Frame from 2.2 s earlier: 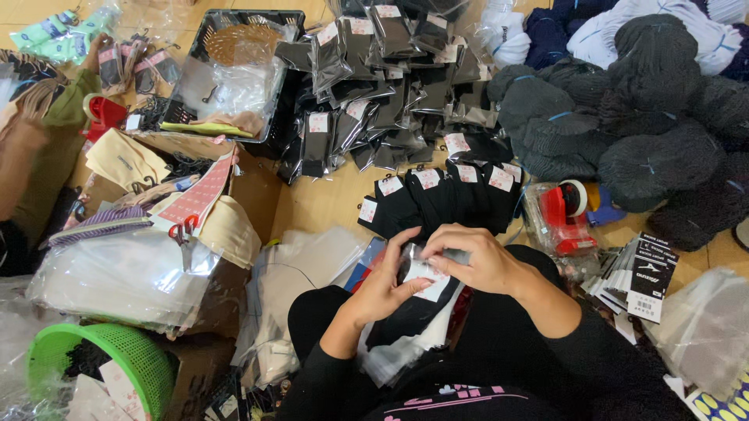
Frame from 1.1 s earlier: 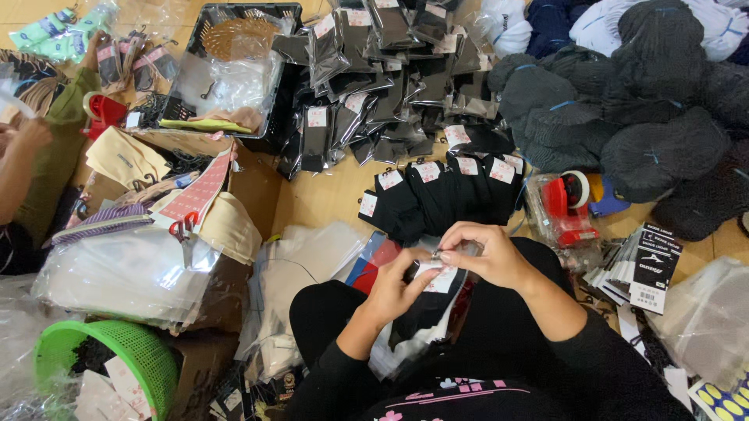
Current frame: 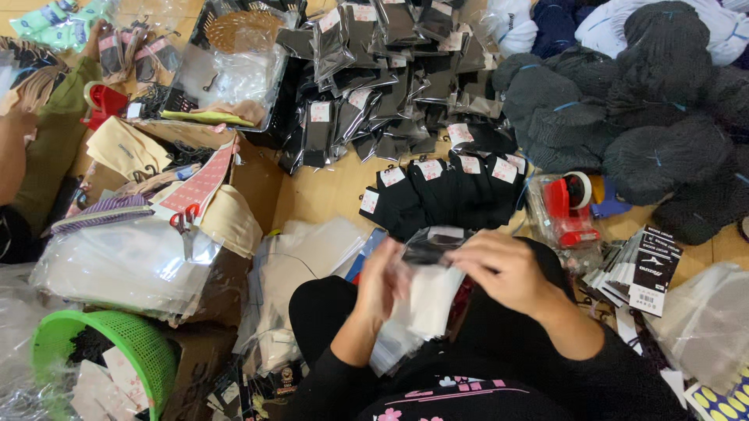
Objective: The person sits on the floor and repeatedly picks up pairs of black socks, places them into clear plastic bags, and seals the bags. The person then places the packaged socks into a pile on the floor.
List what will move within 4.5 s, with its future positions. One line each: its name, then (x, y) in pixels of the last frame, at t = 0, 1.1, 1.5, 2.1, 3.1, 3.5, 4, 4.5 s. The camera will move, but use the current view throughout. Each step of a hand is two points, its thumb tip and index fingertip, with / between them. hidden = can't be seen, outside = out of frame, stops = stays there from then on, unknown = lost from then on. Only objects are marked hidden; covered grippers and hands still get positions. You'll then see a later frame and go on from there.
black sock pair in a clear bag: (435, 248) (454, 307) (460, 306) (439, 253) hidden hidden hidden hidden
black sock pair with floral label: (473, 188) (473, 188) (473, 188) (473, 188) (453, 199) (449, 255) (439, 282) (455, 213)
clear plastic bag: hidden hidden hidden hidden (421, 276) (349, 209) (397, 264) (387, 206)
left hand: (390, 240)/(404, 249) (406, 258)/(421, 266) (410, 258)/(424, 265) (399, 256)/(394, 225) (410, 273)/(402, 283) (334, 202)/(337, 209) (394, 273)/(398, 268) (371, 211)/(387, 212)
right hand: (454, 259)/(445, 258) (577, 222)/(584, 223) (578, 250)/(572, 247) (430, 234)/(443, 232) (441, 185)/(455, 180) (436, 239)/(436, 218) (436, 274)/(421, 253) (458, 197)/(457, 184)

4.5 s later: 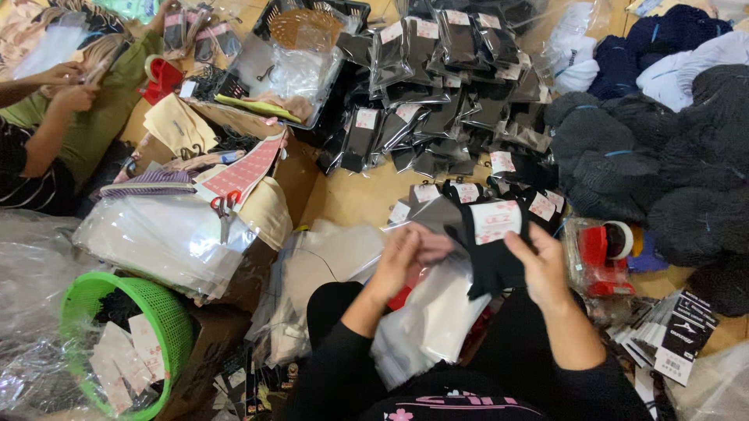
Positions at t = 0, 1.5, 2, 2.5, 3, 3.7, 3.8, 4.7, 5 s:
black sock pair with floral label: (496, 246) (487, 275) (481, 271) (456, 271) (459, 276) (468, 255) (439, 241) (458, 249) (430, 303)
clear plastic bag: (431, 228) (385, 208) (403, 205) (430, 209) (440, 232) (462, 280) (465, 284) (464, 269) (431, 308)
left hand: (414, 230)/(430, 234) (386, 200)/(382, 177) (405, 210)/(394, 176) (430, 217)/(413, 185) (454, 248)/(453, 242) (442, 282)/(451, 253) (461, 291)/(468, 256) (446, 306)/(494, 318) (412, 252)/(425, 259)
right hand: (506, 233)/(506, 219) (486, 258)/(487, 262) (484, 252)/(483, 250) (460, 257)/(461, 261) (473, 256)/(485, 226) (548, 247)/(490, 287) (464, 307)/(467, 260) (478, 251)/(480, 263) (447, 379)/(455, 384)

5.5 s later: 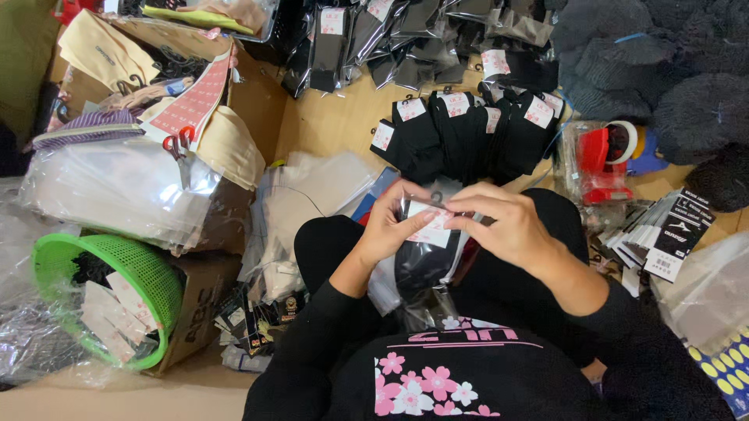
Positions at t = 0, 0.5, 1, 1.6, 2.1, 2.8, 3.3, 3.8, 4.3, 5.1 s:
black sock pair with floral label: (425, 248) (484, 200) (465, 179) (481, 238) (475, 243) (471, 107) hidden hidden hidden hidden
clear plastic bag: (425, 251) (478, 205) (460, 179) (481, 238) (475, 243) (471, 107) hidden hidden hidden hidden
stack of clear plastic bags: (410, 257) (410, 257) (410, 257) (410, 257) (410, 257) (410, 257) (429, 249) (419, 243) (410, 251) (429, 234)
left hand: (435, 216)/(429, 193) (439, 261)/(436, 242) (417, 194)/(406, 162) (441, 206)/(456, 203) (432, 204)/(444, 207) (399, 197)/(407, 195) (426, 233)/(404, 233) (428, 252)/(428, 217) (397, 254)/(430, 215) (422, 243)/(410, 208)
right hand: (445, 222)/(444, 210) (529, 140)/(529, 141) (488, 198)/(496, 192) (514, 179)/(505, 175) (612, 207)/(608, 205) (484, 107)/(498, 104) (471, 201)/(481, 200) (461, 199)/(466, 181) (419, 264)/(424, 241) (436, 232)/(456, 252)

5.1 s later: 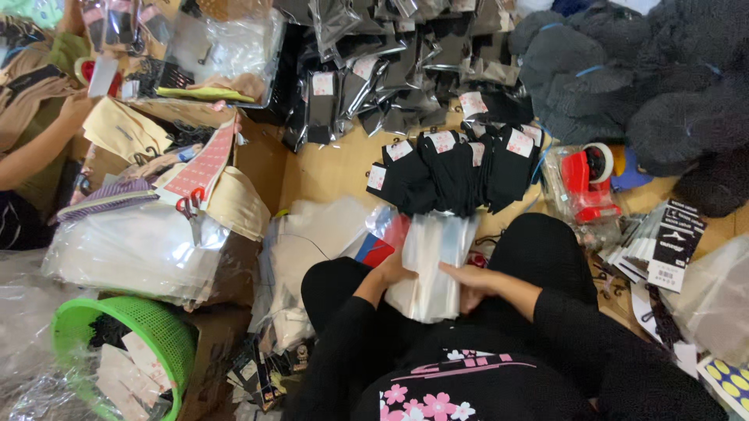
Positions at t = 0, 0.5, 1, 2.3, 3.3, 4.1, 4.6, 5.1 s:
black sock pair with floral label: hidden outside outside (449, 302) (277, 77) stops
clear plastic bag: hidden outside outside (448, 297) (277, 77) stops
black sock pair with floral label: (411, 172) (411, 172) (411, 172) (411, 172) (411, 172) (395, 170) (389, 166) (512, 164)
black sock pair with floral label: (393, 188) (393, 188) (393, 188) (393, 188) (393, 188) (386, 188) (377, 182) (480, 177)
left hand: (425, 277)/(410, 243) (416, 257)/(401, 242) (396, 235)/(389, 216) (393, 256)/(404, 256) (418, 268)/(398, 254) (418, 265)/(408, 264) (420, 267)/(412, 267) (410, 247)/(399, 258)
right hand: (436, 264)/(459, 282) (432, 86)/(433, 76) (419, 31)/outside (446, 291)/(425, 272) (469, 319)/(458, 309) (381, 188)/(395, 144) (381, 177)/(386, 140) (485, 170)/(527, 138)

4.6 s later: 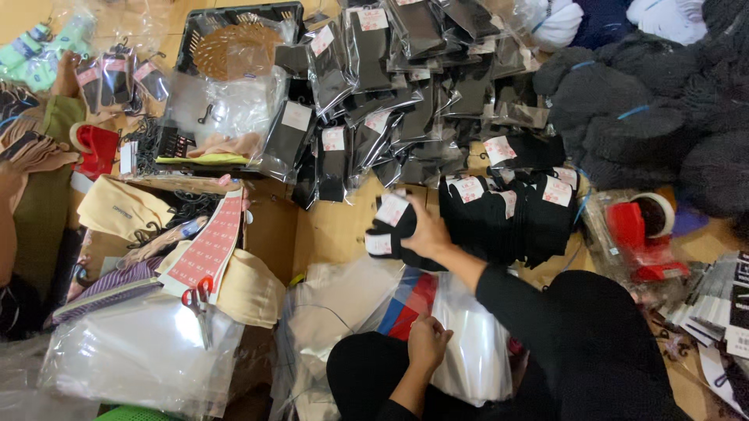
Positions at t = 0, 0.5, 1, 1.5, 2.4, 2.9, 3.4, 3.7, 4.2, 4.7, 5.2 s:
black sock pair with floral label: (410, 225) (552, 222) (546, 242) (515, 393) outside outside outside outside outside outside (546, 416)
clear plastic bag: hidden (470, 335) (453, 372) (430, 414) (430, 414) outside outside outside outside outside outside
black sock pair with floral label: (400, 248) (520, 248) stops
left hand: (451, 332)/(443, 333) (441, 316)/(429, 327) (427, 313)/(423, 295) (418, 325)/(416, 312) (471, 407)/(495, 373) outside/(493, 406) outside (402, 348)/(449, 325) (441, 403)/(479, 363) (477, 363)/(497, 346) (463, 339)/(477, 342)
right hand: (403, 241)/(406, 200) (520, 231)/(564, 192) (533, 222)/(550, 212) (505, 354)/(507, 341) (474, 358)/(460, 356) (499, 420)/outside outside/(491, 408) outside outside (528, 354)/(524, 358) (645, 255)/(653, 251)

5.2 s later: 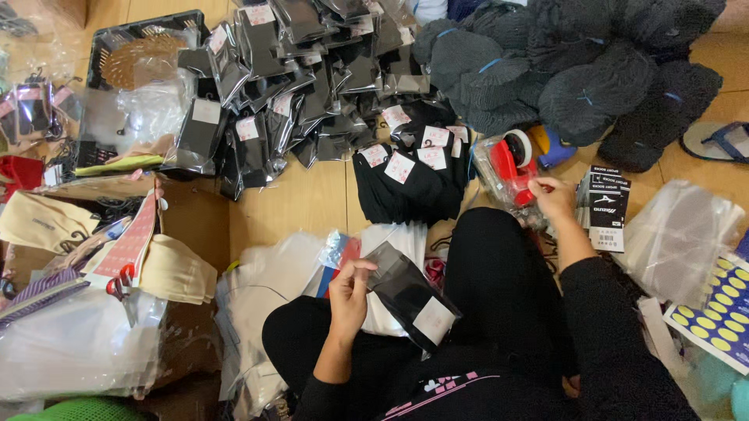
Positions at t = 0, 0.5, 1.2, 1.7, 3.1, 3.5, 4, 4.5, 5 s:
black sock pair with floral label: (412, 298) (410, 297) (319, 73) (318, 117) stops
clear plastic bag: (410, 295) (408, 295) (319, 73) (318, 117) stops
black sock pair with floral label: (413, 189) (413, 189) (413, 189) (422, 191) (401, 283) (410, 258) (359, 271) (385, 268) (363, 285)
clear plastic bag: hidden hidden hidden (397, 277) (351, 242) (376, 227) (375, 318) (382, 288) (367, 294)
left hand: (365, 268)/(376, 267) (369, 269)/(380, 266) (391, 285)/(367, 270) (367, 273)/(362, 277) (373, 272)/(378, 266) (377, 285)/(352, 249) (357, 307)/(329, 241) (381, 312)/(326, 253) (340, 258)/(369, 255)
right hand: (529, 182)/(536, 178) (490, 193)/(487, 194) (372, 141)/(388, 88) (407, 183)/(424, 175) (393, 267)/(387, 241) (412, 242)/(411, 242) (388, 300)/(387, 305) (391, 259)/(380, 268) (388, 350)/(397, 349)

